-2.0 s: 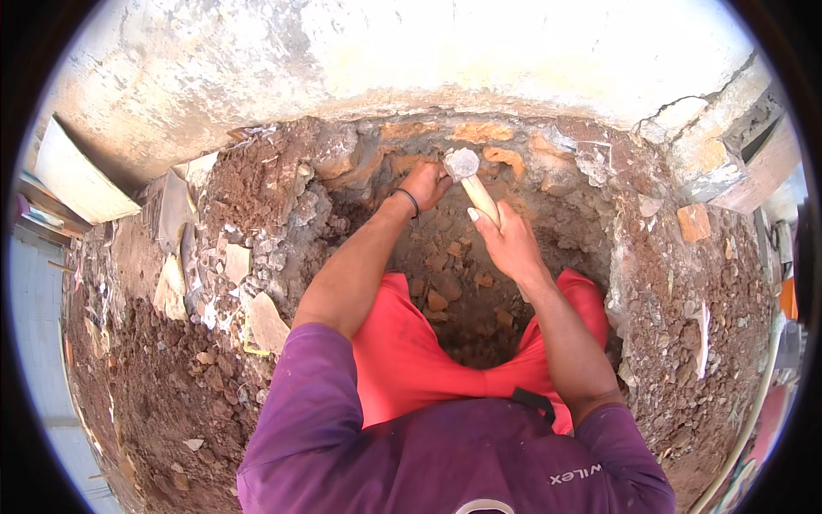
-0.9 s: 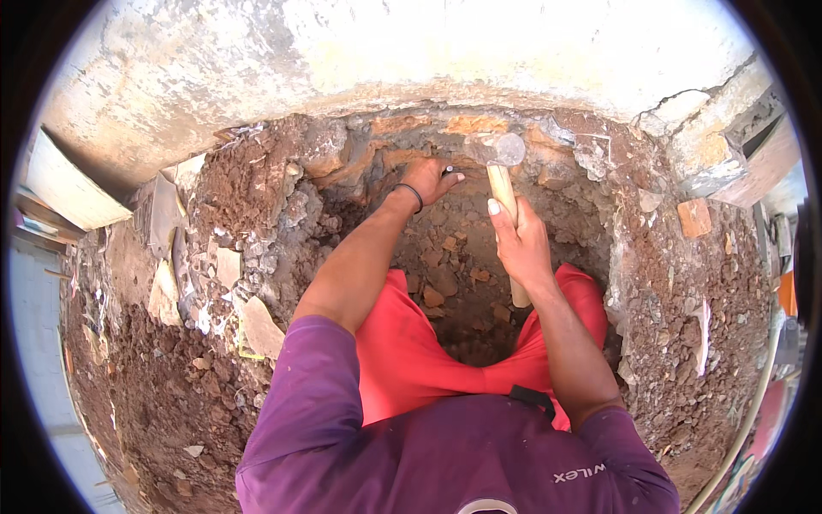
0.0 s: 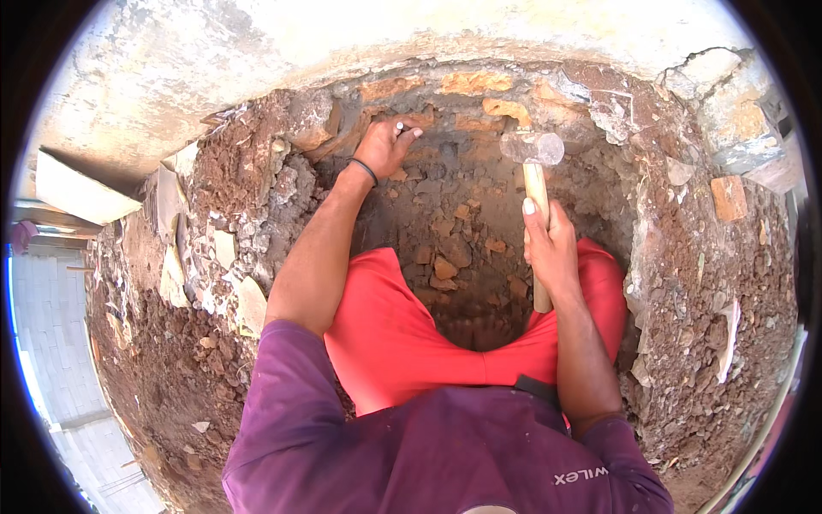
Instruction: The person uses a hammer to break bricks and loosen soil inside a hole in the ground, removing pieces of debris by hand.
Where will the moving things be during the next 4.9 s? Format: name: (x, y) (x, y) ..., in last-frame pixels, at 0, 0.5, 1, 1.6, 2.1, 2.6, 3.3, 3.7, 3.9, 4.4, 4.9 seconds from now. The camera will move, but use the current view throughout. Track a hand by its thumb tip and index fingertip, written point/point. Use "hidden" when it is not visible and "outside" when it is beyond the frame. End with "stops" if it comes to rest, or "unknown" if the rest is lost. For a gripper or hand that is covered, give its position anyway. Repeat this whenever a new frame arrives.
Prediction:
wooden-handled hammer: (536, 191) (450, 213) (442, 212) (408, 266) (432, 221) (438, 244) (460, 197) (539, 177) (544, 176) (542, 178) (554, 174)
thin metal chisel: (397, 130) hidden hidden (404, 164) (406, 164) (392, 158) (415, 151) (413, 148) (572, 397) (564, 455) (441, 130)
left hand: (421, 132)/(417, 130) (424, 174)/(434, 161) (426, 157)/(431, 150) (421, 161)/(426, 153) (423, 161)/(427, 152) (415, 155)/(419, 148) (427, 158)/(431, 149) (454, 147)/(462, 158) (517, 495)/(566, 444) outside/(525, 493) (452, 139)/(439, 143)
right hand: (527, 204)/(533, 223) (450, 236)/(474, 225) (441, 240)/(468, 234) (417, 269)/(446, 239) (437, 236)/(463, 227) (434, 269)/(463, 248) (458, 214)/(478, 218) (527, 180)/(524, 199) (536, 178)/(527, 197) (530, 181)/(522, 200) (549, 175)/(539, 194)

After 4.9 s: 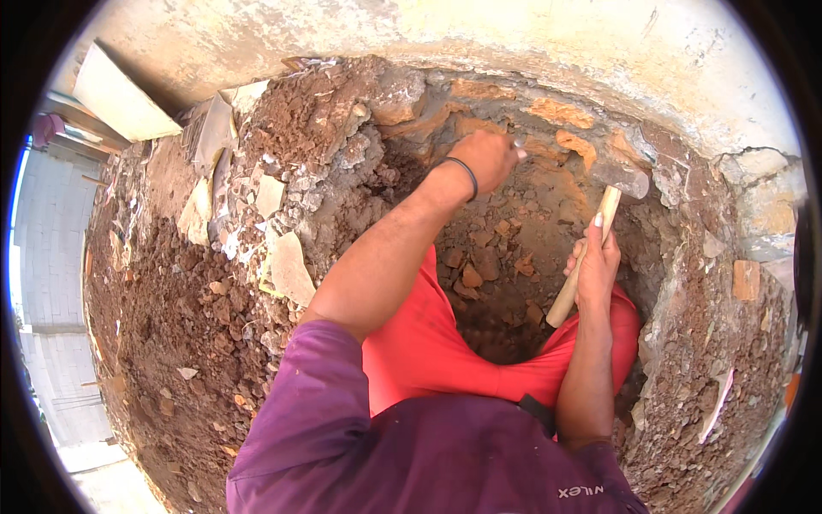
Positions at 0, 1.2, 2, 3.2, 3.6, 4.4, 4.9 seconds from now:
wooden-handled hammer: (605, 216) (462, 272) (451, 266) (577, 219) (621, 228) (630, 219) (614, 226)
thin metal chisel: (514, 145) (453, 164) (445, 165) (489, 171) (490, 164) (489, 133) (485, 135)
left hand: (523, 156)/(507, 156) (468, 159)/(468, 155) (462, 162)/(463, 158) (498, 180)/(502, 175) (492, 162)/(483, 161) (481, 129)/(486, 128) (482, 124)/(484, 125)
right hand: (602, 215)/(586, 230) (469, 261)/(493, 246) (466, 260)/(493, 246) (566, 222)/(564, 235) (615, 230)/(597, 242) (608, 224)/(586, 214) (580, 212)/(567, 202)

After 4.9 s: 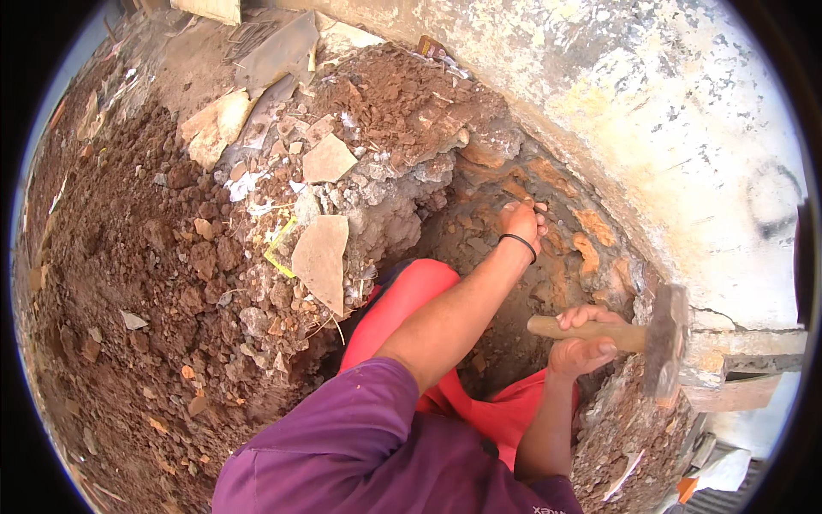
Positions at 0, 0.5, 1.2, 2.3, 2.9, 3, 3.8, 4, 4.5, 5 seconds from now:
wooden-handled hammer: (620, 335) (582, 284) (636, 293) (604, 288) (574, 277) (625, 314) (614, 306) (650, 331) (666, 327) (686, 337)
right hand: (608, 320)/(590, 304) (601, 298)/(578, 294) (631, 302)/(603, 294) (602, 290)/(582, 293) (577, 286)/(557, 296) (618, 310)/(590, 302) (619, 316)/(598, 306) (638, 338)/(624, 309) (657, 332)/(640, 307) (667, 324)/(647, 303)

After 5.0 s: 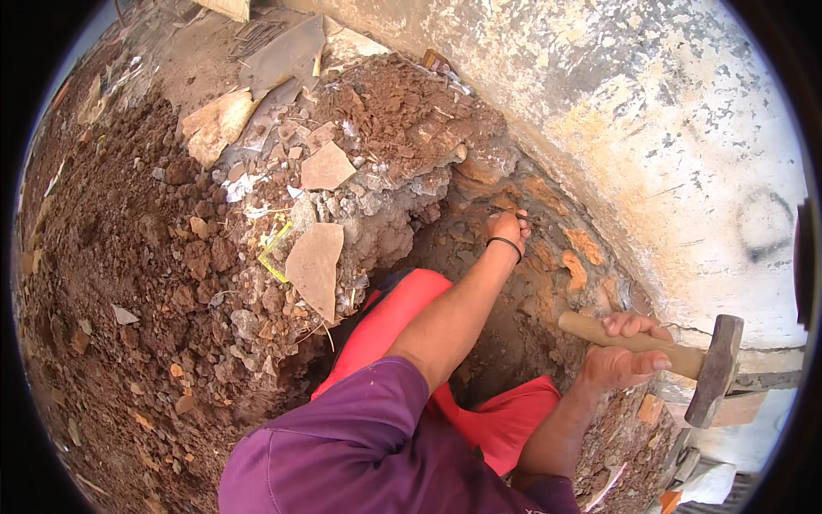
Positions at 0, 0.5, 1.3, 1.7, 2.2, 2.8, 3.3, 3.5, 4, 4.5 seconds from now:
wooden-handled hammer: (669, 356) (636, 347) (648, 350) (653, 354) (646, 377) (540, 294) (521, 329) (505, 330) (460, 352) (476, 326)
thin metal chisel: (516, 216) (516, 220) (511, 219) (505, 217) (508, 222) (513, 234) (488, 228) (477, 226) (446, 220) (452, 227)
left hand: (509, 209)/(510, 210) (510, 211)/(513, 212) (504, 211)/(506, 214) (496, 210)/(499, 211) (500, 214)/(503, 216) (503, 230)/(504, 232) (484, 240)/(486, 245) (461, 217)/(463, 224) (460, 205)/(460, 212) (468, 209)/(468, 215)
right hand: (651, 343)/(632, 322) (625, 341)/(605, 316) (628, 328)/(607, 311) (642, 346)/(615, 321) (640, 391)/(629, 343) (533, 298)/(529, 314) (505, 330)/(514, 340) (495, 330)/(505, 336) (460, 341)/(485, 336) (477, 322)/(490, 328)

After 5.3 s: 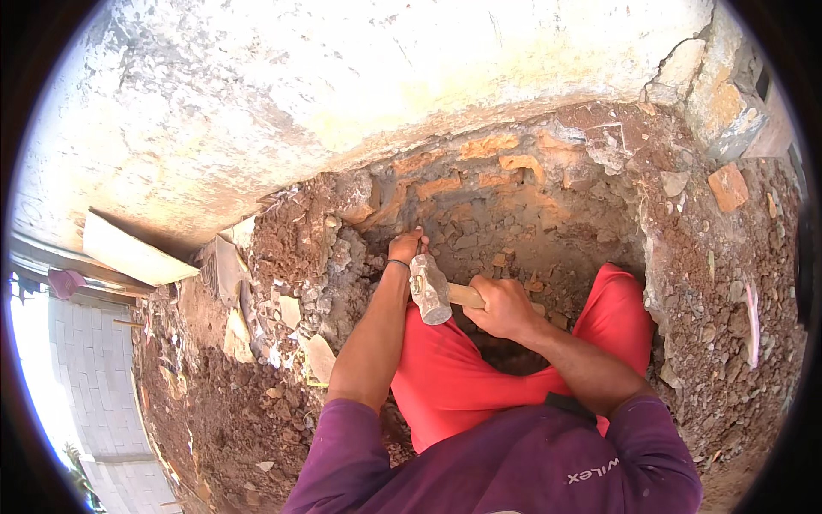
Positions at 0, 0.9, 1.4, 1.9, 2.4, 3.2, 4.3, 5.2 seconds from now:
wooden-handled hammer: (461, 296) (454, 290) (444, 312) (450, 329) (440, 283) (497, 235) (472, 209) (466, 212)
thin metal chisel: (420, 243) (423, 240) (416, 248) (411, 244) (409, 239) (386, 203) (428, 209) (422, 208)
left hand: (418, 226)/(422, 230) (421, 223)/(424, 224) (416, 228)/(417, 227) (411, 227)/(416, 229) (406, 224)/(410, 225) (402, 202)/(403, 217) (435, 209)/(426, 211) (431, 211)/(426, 214)
right hand: (467, 309)/(477, 294) (466, 298)/(475, 287) (449, 310)/(462, 299) (446, 322)/(454, 305) (449, 294)/(460, 283) (486, 252)/(499, 249) (465, 225)/(476, 226) (459, 231)/(476, 235)

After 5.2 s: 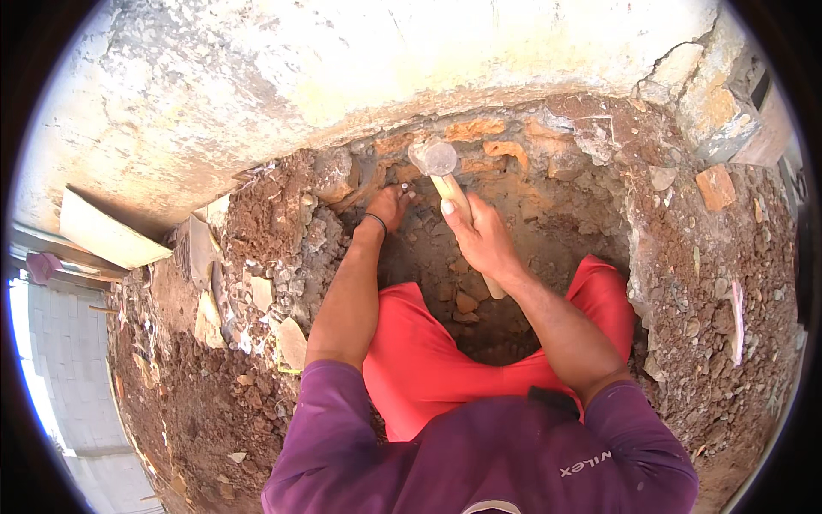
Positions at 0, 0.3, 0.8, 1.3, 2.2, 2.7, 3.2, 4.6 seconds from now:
wooden-handled hammer: (451, 194) (449, 207) (439, 192) (443, 176) (504, 223) (489, 222) (474, 221) (495, 225)
thin metal chisel: (403, 190) (413, 190) (402, 187) (400, 189) (397, 212) (398, 192) (406, 191) hidden
left hand: (412, 194)/(407, 197) (418, 195)/(412, 192) (410, 188)/(403, 187) (410, 189)/(406, 190) (415, 222)/(418, 227) (407, 191)/(406, 189) (412, 194)/(408, 192) (448, 198)/(444, 190)
right hand: (442, 213)/(459, 219) (448, 216)/(460, 220) (434, 200)/(450, 212) (437, 180)/(448, 195) (501, 231)/(505, 252) (483, 242)/(489, 252) (458, 233)/(468, 229) (490, 232)/(489, 244)

